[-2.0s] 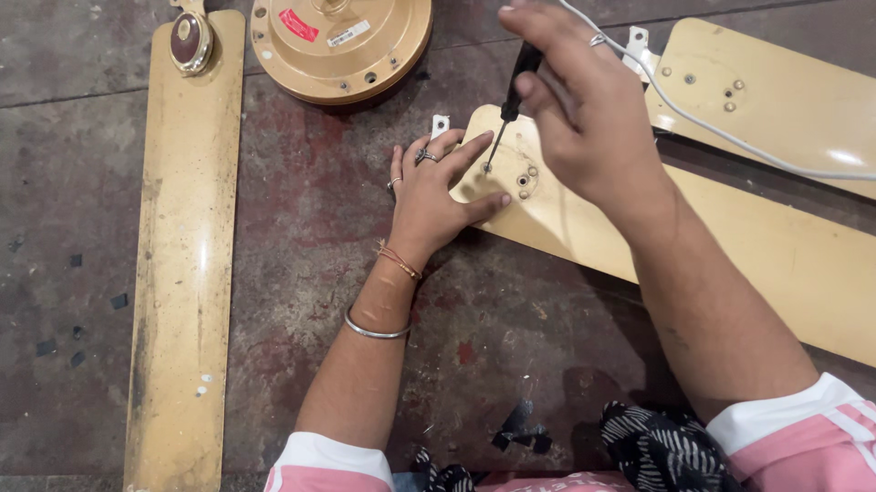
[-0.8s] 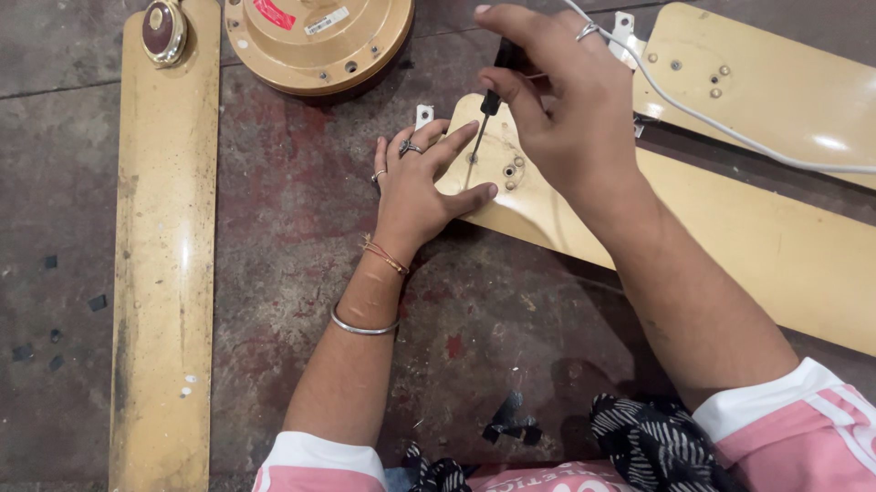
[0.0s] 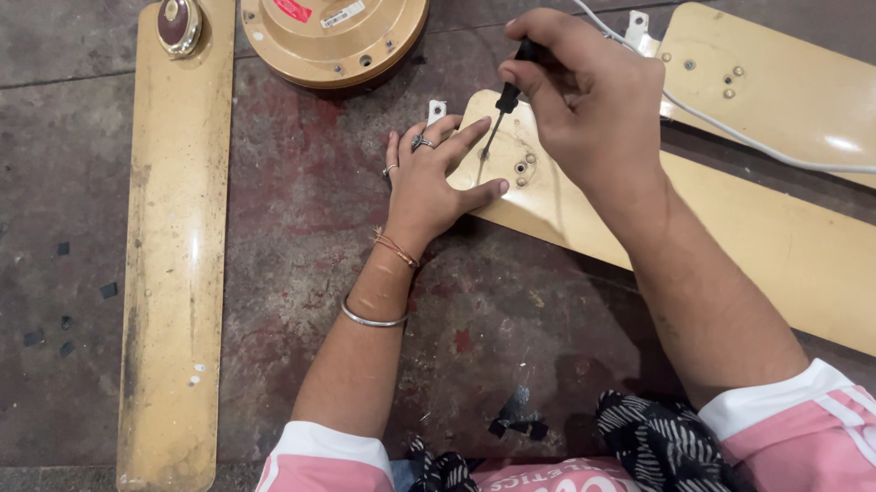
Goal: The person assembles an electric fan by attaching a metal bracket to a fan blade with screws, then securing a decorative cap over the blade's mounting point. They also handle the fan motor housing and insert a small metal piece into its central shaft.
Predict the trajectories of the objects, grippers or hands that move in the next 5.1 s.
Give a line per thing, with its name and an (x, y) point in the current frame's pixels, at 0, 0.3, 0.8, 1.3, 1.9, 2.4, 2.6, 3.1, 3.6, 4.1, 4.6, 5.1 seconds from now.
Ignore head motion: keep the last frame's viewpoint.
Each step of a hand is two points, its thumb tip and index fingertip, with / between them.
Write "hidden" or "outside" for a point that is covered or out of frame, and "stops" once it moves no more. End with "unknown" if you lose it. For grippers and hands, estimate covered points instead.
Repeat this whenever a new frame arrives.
right hand: (511, 65)/(520, 35) (508, 67)/(518, 15) (522, 68)/(512, 39) (525, 54)/(541, 25) (537, 65)/(520, 23) (524, 51)/(534, 28) (526, 57)/(546, 18) (518, 65)/(512, 21) (508, 69)/(529, 29) (507, 72)/(530, 2) (521, 77)/(502, 35) (525, 65)/(548, 28)

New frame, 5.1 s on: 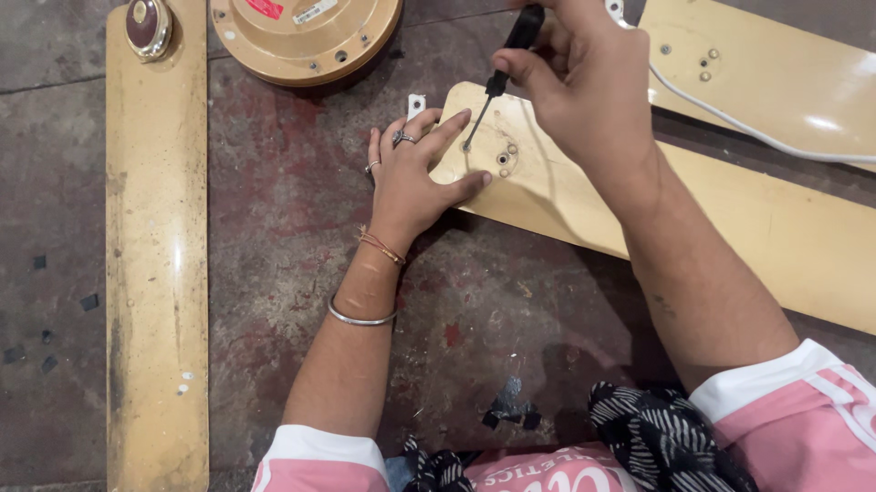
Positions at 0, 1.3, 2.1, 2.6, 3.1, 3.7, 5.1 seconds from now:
black-handled screwdriver: (500, 77) (485, 81) (484, 88) (482, 87) (492, 78) stops
right hand: (503, 53)/(525, 15) (496, 63)/(484, 14) (480, 70)/(493, 20) (468, 65)/(485, 0) (499, 50)/(492, 4) (491, 52)/outside (485, 60)/(499, 11)

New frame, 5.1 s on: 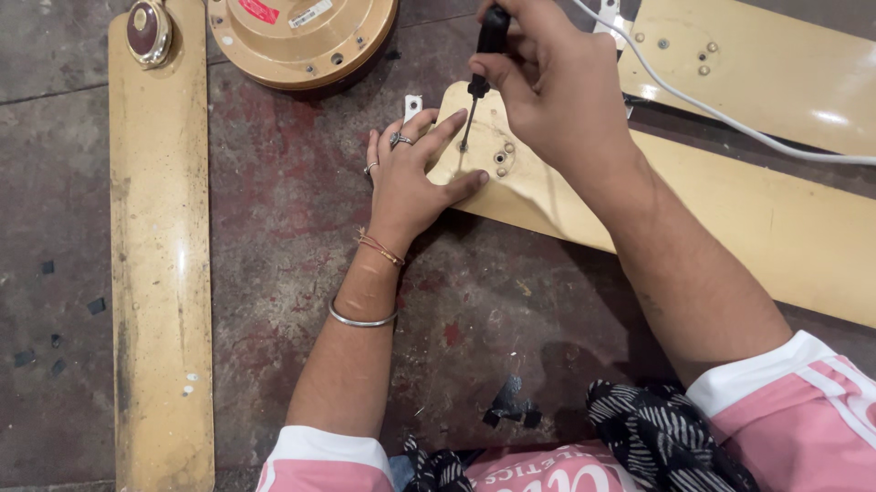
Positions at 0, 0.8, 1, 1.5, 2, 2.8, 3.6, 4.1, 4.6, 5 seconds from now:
left hand: (488, 180)/(464, 117) (487, 182)/(463, 117) (486, 181)/(462, 117) (487, 181)/(465, 116) (488, 181)/(464, 117) (490, 182)/(467, 116) (489, 183)/(466, 118) (479, 160)/(442, 106) (383, 101)/(345, 86) (368, 112)/(361, 99)
right hand: (480, 61)/(491, 12) (486, 50)/(468, 15) (478, 63)/(472, 35) (475, 69)/(460, 16) (488, 52)/(486, 18) (481, 69)/(475, 36) (480, 74)/(462, 33) (477, 63)/(491, 17) (472, 67)/(480, 23) (475, 69)/(480, 23)

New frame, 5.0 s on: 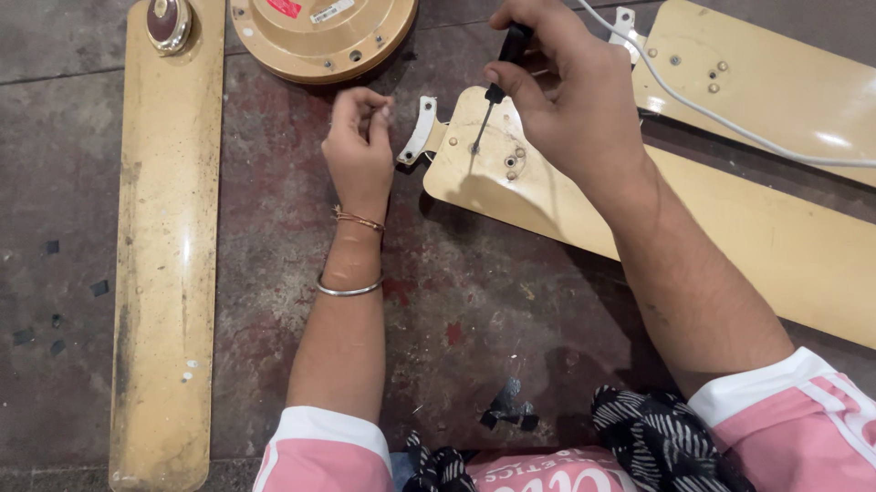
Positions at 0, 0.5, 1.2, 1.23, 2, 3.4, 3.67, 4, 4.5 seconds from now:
black-handled screwdriver: (497, 87) (497, 84) (491, 89) (490, 90) (484, 83) (567, 129) (552, 127) (562, 135) (633, 122)
cream fan blade with oval cap: (743, 242) (743, 242) (743, 242) (743, 242) (739, 237) (725, 227) (718, 220) (720, 220) (736, 228)
short silver bolt: hidden (401, 100) (452, 137) (452, 137) (450, 138) (440, 122) hidden hidden hidden
left hand: (384, 110)/(378, 98) (405, 106)/(411, 86) (464, 146)/(456, 128) (464, 146)/(456, 129) (460, 147)/(455, 131) (442, 130)/(446, 101) (441, 138)/(435, 101) (451, 142)/(438, 110) (448, 134)/(438, 112)
right hand: (495, 72)/(504, 28) (506, 59)/(501, 19) (494, 60)/(499, 33) (491, 62)/(497, 34) (486, 62)/(476, 11) (466, 117)/(463, 85) (453, 131)/(458, 107) (466, 142)/(473, 130) (545, 91)/(554, 80)

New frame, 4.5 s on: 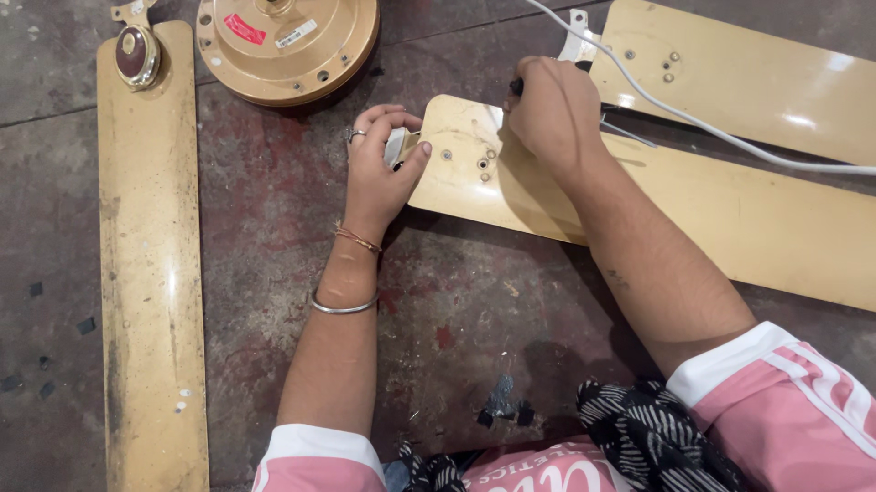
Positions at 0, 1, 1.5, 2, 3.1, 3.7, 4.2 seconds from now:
black-handled screwdriver: (602, 124) (775, 96) outside hidden (715, 225) (697, 117) (697, 61)
cream fan blade with oval cap: (698, 221) (727, 225) (691, 210) (671, 190) (707, 199) (680, 197) (700, 154)
cream fan blade with oval cap: (747, 78) (767, 91) (756, 56) (750, 50) (726, 75) stops
left hand: (424, 148)/(413, 127) (421, 147)/(410, 129) (421, 146)/(409, 130) (422, 146)/(410, 130) (401, 125)/(399, 111) (426, 143)/(364, 78) (426, 134)/(382, 76)
right hand: (516, 101)/(523, 89) (575, 115)/(585, 83) (749, 94)/(766, 79) outside (598, 236)/(592, 191) (608, 114)/(610, 101) (665, 55)/(676, 64)

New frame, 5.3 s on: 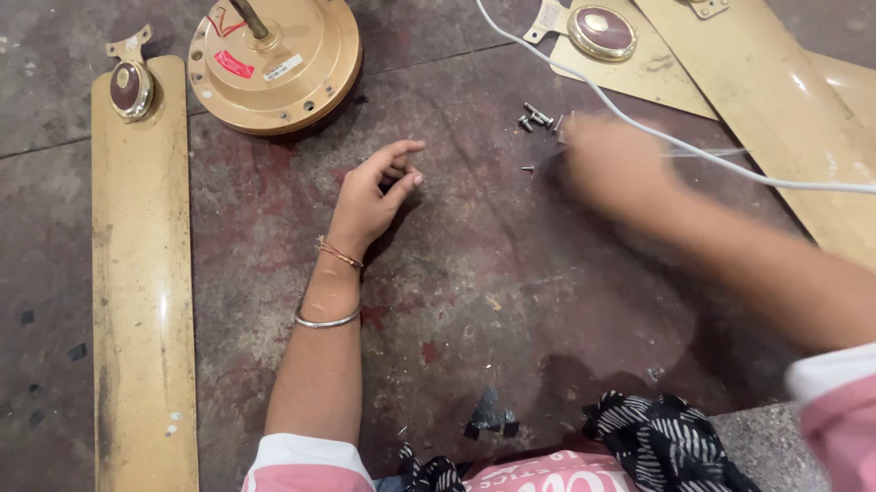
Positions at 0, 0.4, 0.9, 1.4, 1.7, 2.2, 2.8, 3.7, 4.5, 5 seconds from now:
black-handled screwdriver: (677, 154) (506, 194) (506, 208) (504, 216) (496, 228) (517, 215) (552, 162) (554, 166) (573, 194) (663, 178)
round gold fan motor housing: (274, 53) (274, 53) (274, 53) (290, 107) (344, 140) (400, 152) (413, 144) (404, 144) (413, 133) (408, 123)
left hand: (420, 181)/(418, 145) (412, 182)/(391, 127) (271, 56)/(180, 29) (275, 51)/(277, 74) (347, 95)/(347, 101) (409, 122)/(395, 101) (305, 172)/(235, 152) (407, 190)/(390, 150) (463, 219)/(430, 150) (465, 199)/(446, 150)
right hand: (589, 154)/(593, 144) (423, 189)/(423, 182) (417, 201)/(421, 191) (410, 205)/(419, 199) (412, 262)/(416, 254) (440, 262)/(455, 248) (455, 157)/(452, 132) (457, 141)/(456, 111) (501, 175)/(502, 160) (567, 153)/(572, 138)

